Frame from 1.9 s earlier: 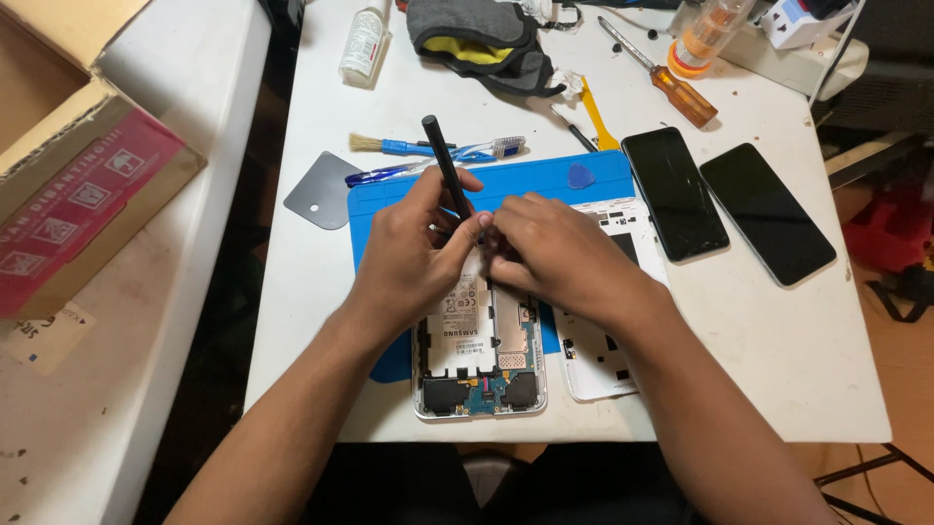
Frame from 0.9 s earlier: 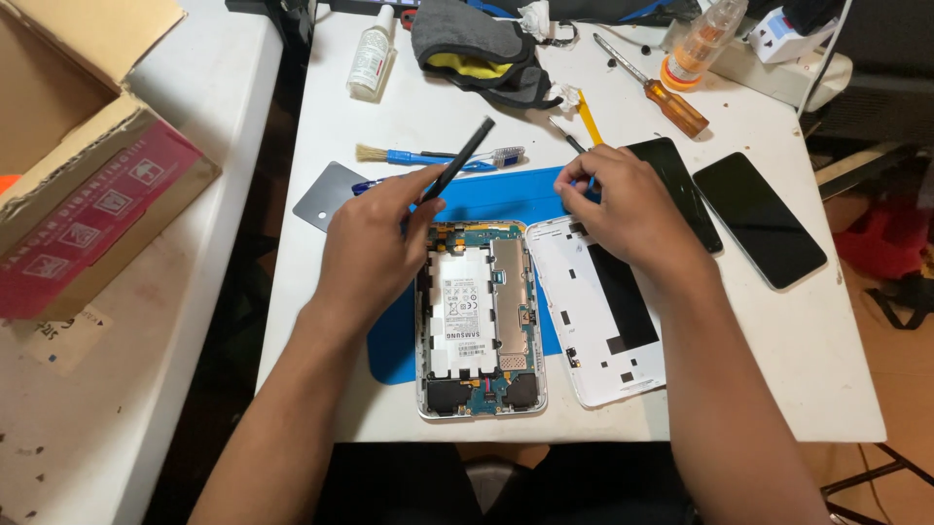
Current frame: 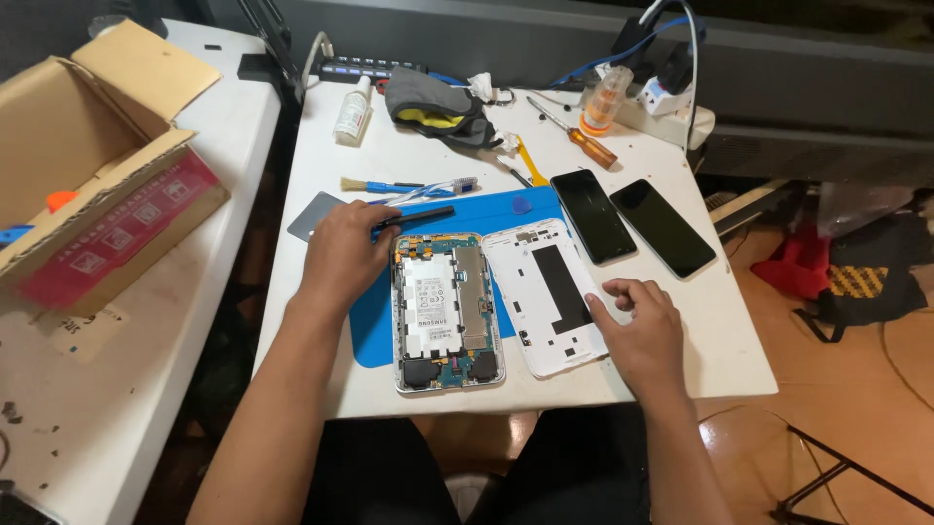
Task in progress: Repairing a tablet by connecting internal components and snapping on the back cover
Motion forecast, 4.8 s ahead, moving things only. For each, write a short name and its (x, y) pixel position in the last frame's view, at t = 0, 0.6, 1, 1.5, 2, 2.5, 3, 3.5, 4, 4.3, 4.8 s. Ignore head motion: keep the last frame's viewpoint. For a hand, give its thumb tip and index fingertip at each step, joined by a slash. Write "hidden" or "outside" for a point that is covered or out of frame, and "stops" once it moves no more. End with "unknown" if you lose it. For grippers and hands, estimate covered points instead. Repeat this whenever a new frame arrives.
white tablet back cover: (546, 296) (570, 283) (624, 262) (523, 223) (437, 209) (354, 178) (292, 183) (444, 232) (464, 254) (435, 213) (347, 191)
left hand: (393, 229)/(399, 214) (391, 229)/(396, 217) (398, 213)/(407, 196) (406, 283)/(461, 217) (390, 192)/(386, 168) (309, 167)/(317, 148) (277, 186)/(329, 148) (387, 213)/(381, 179) (423, 228)/(416, 200) (375, 186)/(373, 173) (300, 175)/(299, 144)
right hand: (590, 298)/(605, 294) (633, 297)/(628, 293) (667, 286)/(670, 277) (549, 291)/(559, 257) (472, 283)/(511, 226) (520, 316)/(510, 302) (492, 339)/(488, 312) (522, 318)/(508, 288) (508, 348)/(525, 281) (534, 312)/(527, 276) (489, 306)/(481, 287)

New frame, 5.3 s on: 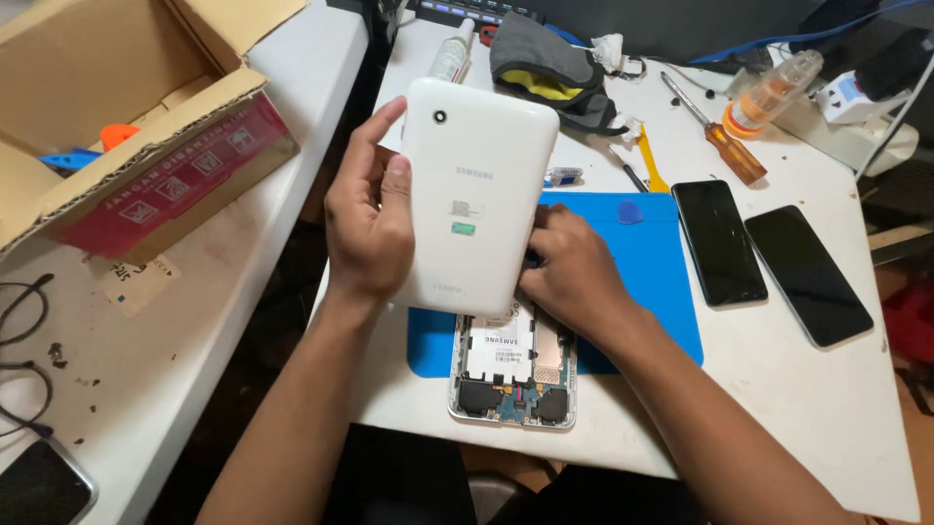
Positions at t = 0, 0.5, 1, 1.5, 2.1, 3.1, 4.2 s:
white tablet back cover: (470, 198) (400, 216) (433, 219) (446, 232) (457, 239) (458, 242) (462, 235)
left hand: (399, 161)/(400, 105) (419, 177)/(445, 149) (426, 159)/(447, 144) (426, 166)/(447, 148) (429, 171)/(447, 149) (428, 169)/(446, 147) (437, 163)/(451, 143)
right hand: (528, 265)/(524, 257) (510, 244)/(503, 236) (509, 258)/(500, 237) (513, 246)/(507, 228) (511, 250)/(501, 248) (498, 253)/(507, 252) (510, 240)/(508, 241)

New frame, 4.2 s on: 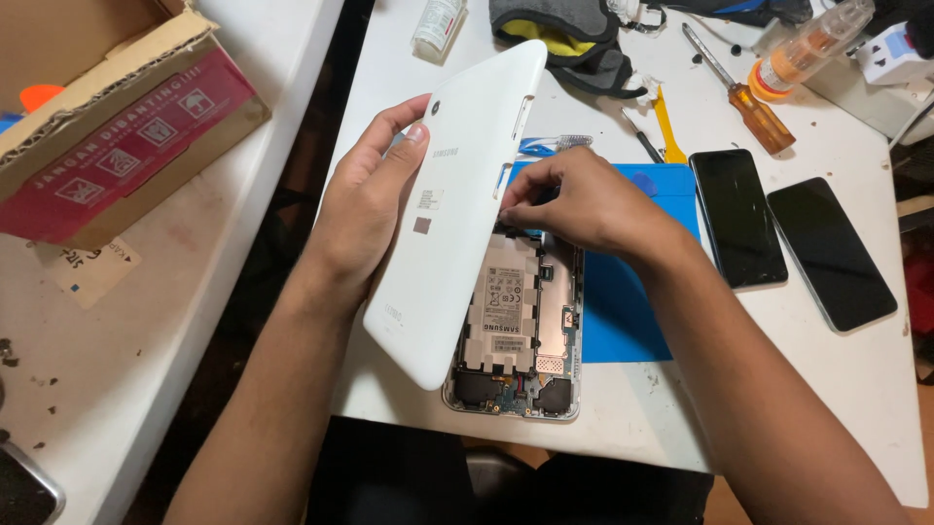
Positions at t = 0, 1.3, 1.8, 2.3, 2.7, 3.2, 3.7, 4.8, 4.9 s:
white tablet back cover: (451, 216) (410, 179) (514, 323) (516, 316) (517, 315) (518, 315) (519, 324) (511, 344) (520, 352)
left hand: (421, 132)/(438, 107) (330, 141)/(306, 88) (478, 273)/(455, 236) (481, 280)/(461, 244) (484, 277)/(454, 223) (486, 274)/(462, 265) (492, 279)/(461, 244) (491, 303)/(484, 234) (492, 311)/(478, 248)
right hand: (506, 218)/(504, 220) (564, 214)/(540, 204) (562, 227)/(556, 215) (558, 229)/(557, 207) (541, 257)/(562, 226) (533, 285)/(567, 228) (541, 297)/(580, 218) (513, 433)/(549, 359) (559, 411)/(558, 363)

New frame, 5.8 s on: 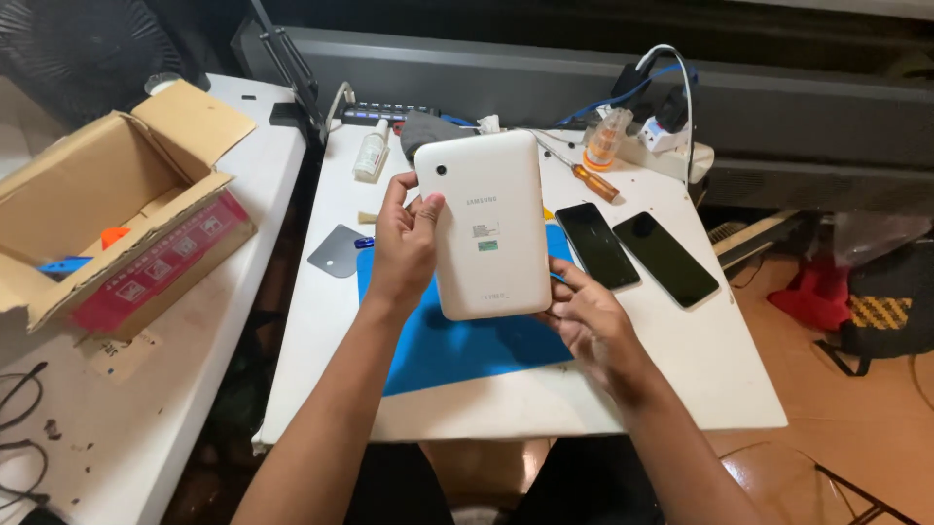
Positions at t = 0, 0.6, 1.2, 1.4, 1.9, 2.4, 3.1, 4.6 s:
white tablet back cover: (485, 226) (486, 209) (485, 219) (493, 208) (508, 188) hidden hidden (519, 254)
Samsung tablet body: (485, 229) (486, 209) (485, 219) (493, 208) (511, 187) (509, 229) (547, 246) (534, 278)
left hand: (432, 198)/(435, 185) (471, 243)/(461, 181) (468, 236)/(456, 207) (484, 260)/(465, 205) (493, 244)/(444, 156) (499, 264)/(520, 245) (514, 245)/(502, 253) (507, 258)/(519, 264)
right hand: (558, 313)/(541, 263) (485, 280)/(500, 246) (496, 277)/(495, 251) (498, 275)/(504, 243) (499, 271)/(521, 246) (528, 234)/(577, 197) (592, 219)/(588, 218) (519, 301)/(545, 273)

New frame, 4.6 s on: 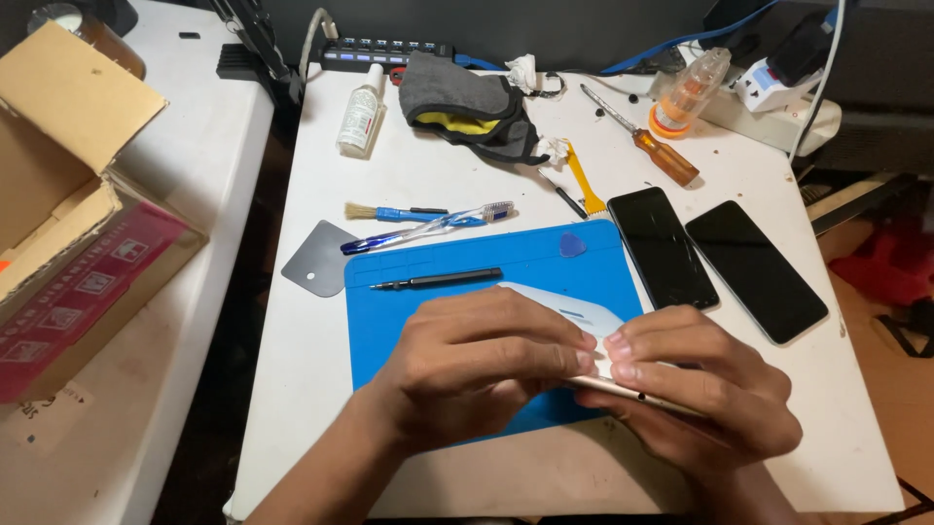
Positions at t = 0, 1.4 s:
white tablet back cover: (581, 332) (570, 397)
Samsung tablet body: (606, 379) (588, 503)
left hand: (566, 358)/(584, 366) (559, 499)/(579, 482)
right hand: (572, 389)/(621, 365) (569, 501)/(587, 479)

